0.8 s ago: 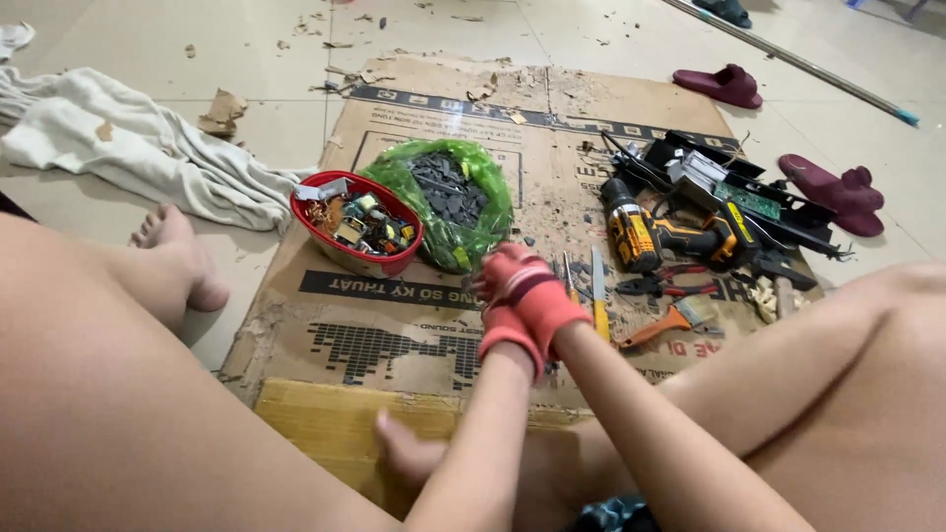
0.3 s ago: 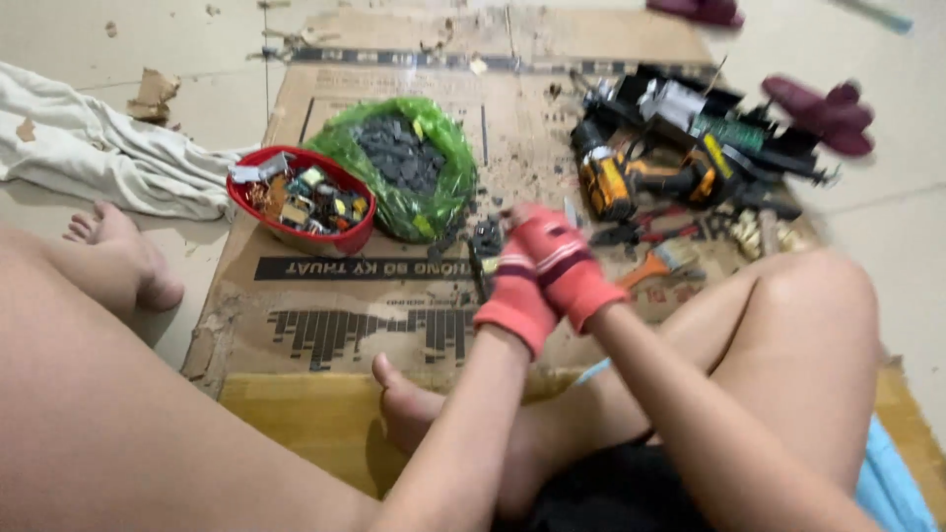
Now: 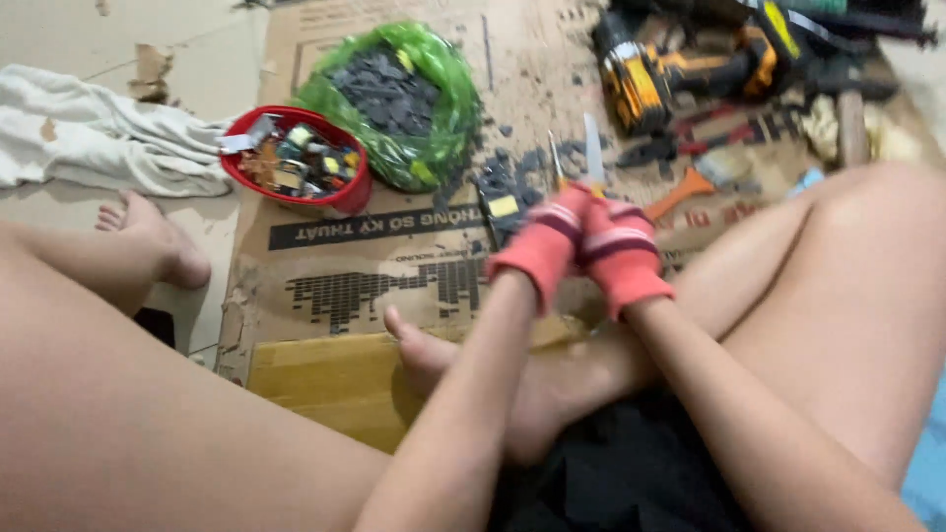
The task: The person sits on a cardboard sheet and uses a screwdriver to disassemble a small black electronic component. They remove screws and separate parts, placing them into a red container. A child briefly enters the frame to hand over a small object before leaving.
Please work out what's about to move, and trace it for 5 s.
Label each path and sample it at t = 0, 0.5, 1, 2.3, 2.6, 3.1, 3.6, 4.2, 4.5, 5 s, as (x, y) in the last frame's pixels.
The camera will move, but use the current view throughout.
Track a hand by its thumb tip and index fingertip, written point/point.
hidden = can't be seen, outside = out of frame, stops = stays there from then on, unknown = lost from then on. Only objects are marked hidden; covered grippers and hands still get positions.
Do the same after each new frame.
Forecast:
small black electronic component: (500, 198) (492, 223) (498, 215) (494, 189) (479, 198) (501, 204) (497, 204) (496, 204) (496, 203) (488, 206)
left hand: (534, 165)/(538, 199) (503, 211)/(453, 229) (507, 215)/(476, 240) (515, 203)/(503, 206) (505, 219)/(464, 205) (526, 224)/(513, 213) (516, 223)/(485, 213) (516, 223)/(495, 211) (516, 221)/(482, 212) (526, 211)/(472, 208)
right hand: (527, 216)/(527, 227) (554, 221)/(545, 218) (549, 227)/(543, 230) (557, 238)/(558, 232) (562, 240)/(563, 237) (588, 224)/(581, 219) (538, 248)/(595, 181) (560, 232)/(546, 220) (538, 242)/(561, 205) (659, 174)/(675, 160)

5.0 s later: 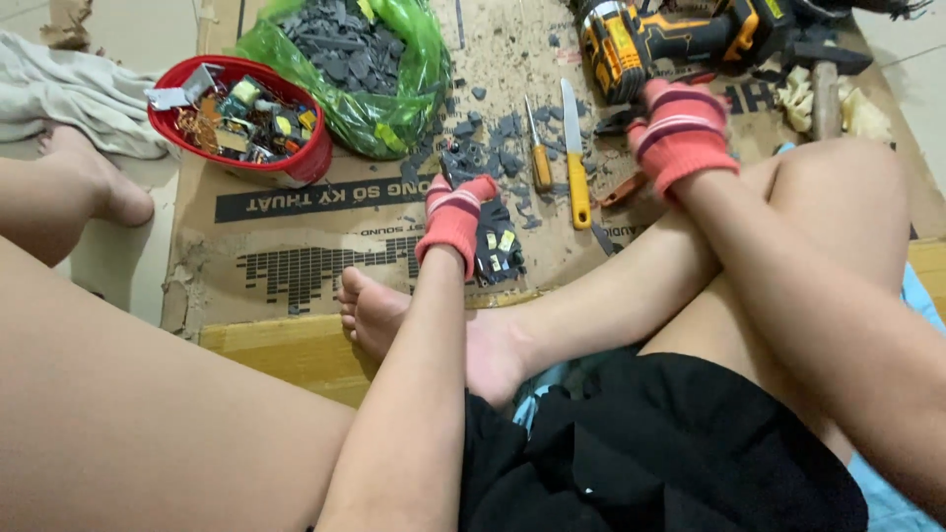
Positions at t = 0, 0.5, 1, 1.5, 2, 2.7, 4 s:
red and black pliers: (618, 121) (618, 121) (633, 113) (629, 129) (653, 82) (556, 205) (544, 215)
small black electronic component: (463, 163) (465, 162) (464, 162) (464, 159) (473, 163) (468, 162) (442, 120)
left hand: (504, 168)/(446, 166) (491, 186)/(466, 171) (490, 187)/(452, 173) (487, 181)/(461, 167) (496, 181)/(470, 170) (489, 180)/(453, 173) (461, 159)/(443, 116)
right hand: (642, 128)/(659, 112) (663, 124)/(681, 102) (661, 144)/(682, 122) (644, 157)/(657, 156) (651, 82)/(665, 107) (549, 244)/(543, 241) (543, 226)/(515, 222)

